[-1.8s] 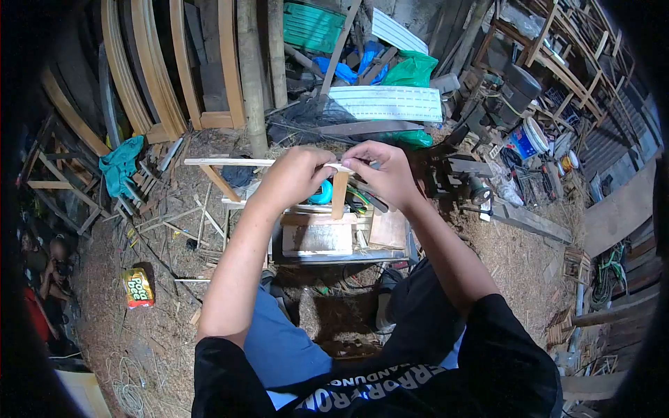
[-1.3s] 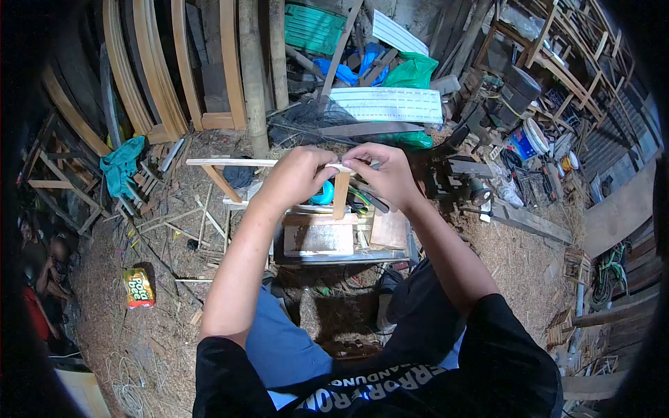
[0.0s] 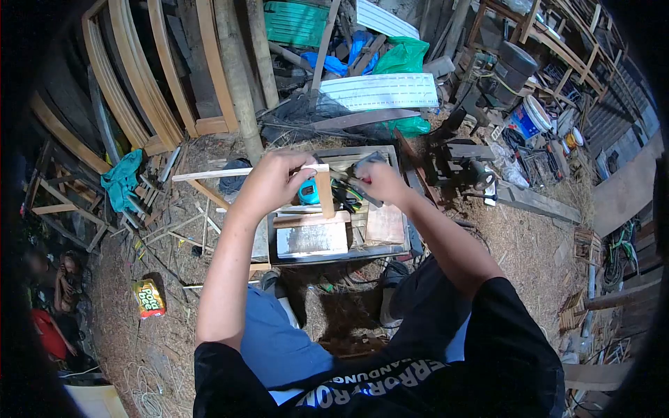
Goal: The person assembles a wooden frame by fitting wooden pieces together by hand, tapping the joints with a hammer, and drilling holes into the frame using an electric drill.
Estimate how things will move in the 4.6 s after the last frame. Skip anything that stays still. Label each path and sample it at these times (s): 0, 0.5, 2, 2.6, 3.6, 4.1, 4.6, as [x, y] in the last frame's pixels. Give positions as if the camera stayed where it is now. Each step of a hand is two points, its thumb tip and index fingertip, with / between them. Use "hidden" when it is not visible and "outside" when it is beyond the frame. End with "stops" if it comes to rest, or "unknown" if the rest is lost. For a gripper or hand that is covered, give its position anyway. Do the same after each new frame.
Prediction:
right hand: [360, 184]/[361, 179] [331, 169]/[326, 168] [331, 173]/[328, 172] [331, 173]/[327, 173] [329, 179]/[329, 172] stops

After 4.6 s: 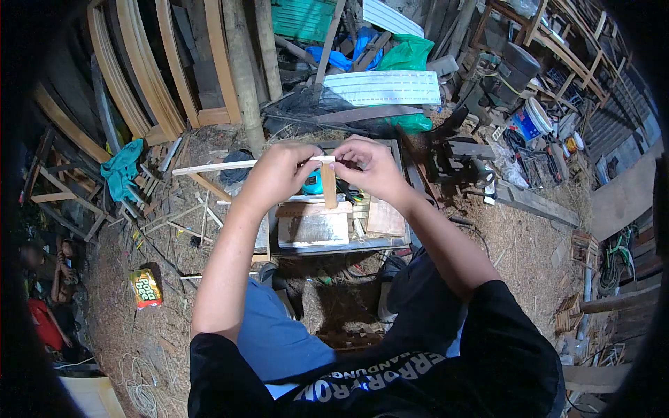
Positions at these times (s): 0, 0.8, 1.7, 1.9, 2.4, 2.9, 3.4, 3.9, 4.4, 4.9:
hammer with wooden handle: hidden hidden hidden [362, 175] [355, 172] [351, 131] [355, 118] [362, 160] [345, 103] [328, 110]
right hand: [334, 167]/[334, 160] [337, 162]/[332, 161] [338, 163]/[334, 162] [358, 156]/[357, 155] [373, 181]/[373, 175] [361, 158]/[365, 164] [388, 151]/[388, 169] [415, 201]/[421, 228] [344, 162]/[349, 153] [330, 167]/[335, 158]

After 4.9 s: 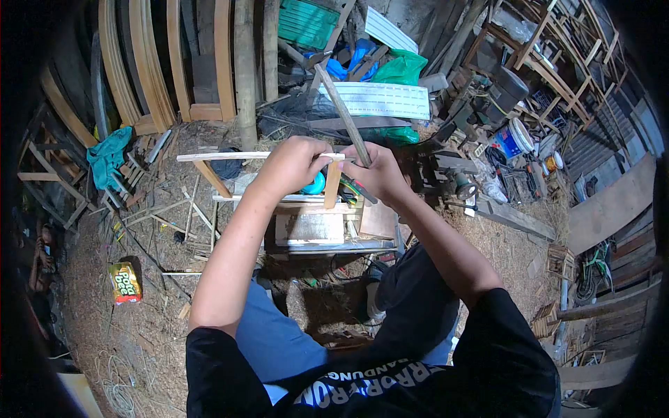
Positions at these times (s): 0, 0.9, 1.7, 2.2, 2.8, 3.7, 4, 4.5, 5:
hammer with wooden handle: [344, 113] [342, 113] [344, 115] [343, 114] [343, 116] [362, 117] stops
right hand: [339, 167]/[344, 159] [339, 165]/[345, 160] [342, 168]/[346, 162] [343, 168]/[347, 162] [342, 167]/[346, 162] [357, 165]/[349, 164] stops

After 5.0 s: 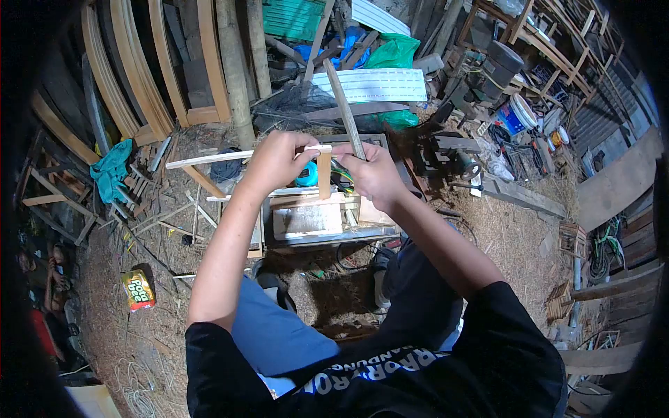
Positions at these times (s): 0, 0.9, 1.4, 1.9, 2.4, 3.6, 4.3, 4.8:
hammer with wooden handle: [344, 106] [362, 111] [327, 106] [321, 109] [327, 107] [367, 119] [366, 155] [366, 154]
right hand: [339, 157]/[333, 152] [384, 151]/[380, 164] [332, 158]/[335, 150] [329, 155]/[332, 150] [333, 155]/[335, 150] [413, 161]/[406, 185] [410, 190]/[409, 209] [409, 188]/[417, 208]

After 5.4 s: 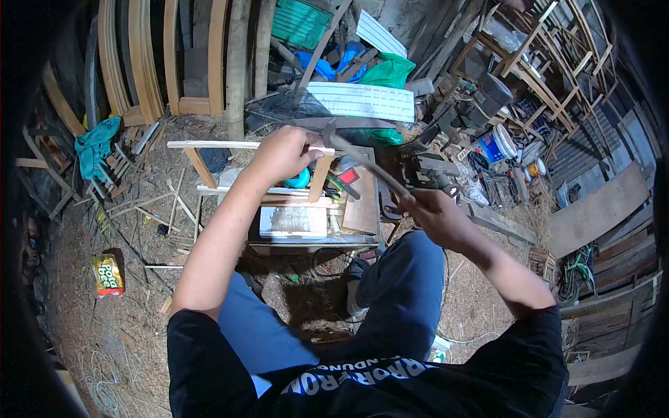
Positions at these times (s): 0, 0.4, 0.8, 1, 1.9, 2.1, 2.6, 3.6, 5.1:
hammer with wooden handle: [367, 163] [367, 153] [374, 138] [367, 155] [364, 158] [364, 157] [373, 138] [375, 132] [375, 140]
right hand: [402, 197]/[404, 212] [406, 189]/[403, 209] [406, 186]/[398, 205] [404, 191]/[400, 211] [399, 194]/[399, 215] [398, 196]/[399, 215] [403, 181]/[397, 204] [403, 180]/[397, 202] [406, 177]/[402, 199]

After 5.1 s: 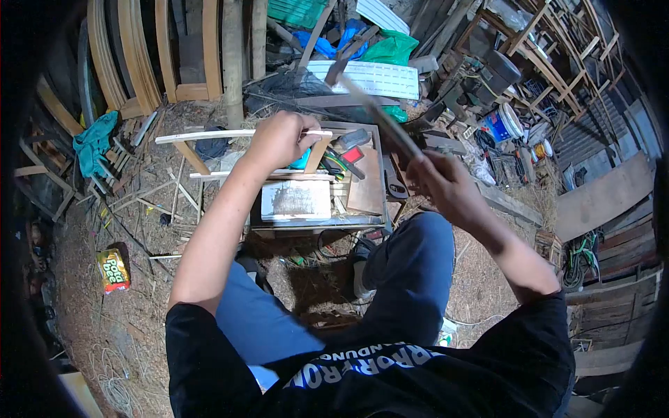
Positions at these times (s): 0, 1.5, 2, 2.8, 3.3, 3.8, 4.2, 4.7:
wooden frame of slats and crosspieces: [245, 136] [223, 135] [208, 132] [233, 144] [244, 138] [245, 135] [236, 128] [240, 129]
hammer with wooden handle: [379, 116] [337, 135] [316, 141] [325, 142] [327, 139] [329, 168] [324, 159] [326, 148]
short flat wooden block: [298, 178] [298, 178] [296, 175] [294, 197] [300, 195] [302, 191] [302, 183] [302, 175]
left hand: [316, 137]/[314, 133] [297, 118]/[291, 114] [280, 117]/[274, 109] [311, 145]/[307, 135] [317, 143]/[315, 133] [317, 137]/[313, 131] [305, 121]/[301, 118] [310, 127]/[305, 123]
right hand: [413, 155]/[409, 179] [341, 175]/[348, 164] [321, 182]/[325, 168] [311, 187]/[320, 173] [313, 177]/[325, 172] [314, 209]/[330, 189] [318, 198]/[330, 182] [323, 186]/[333, 170]

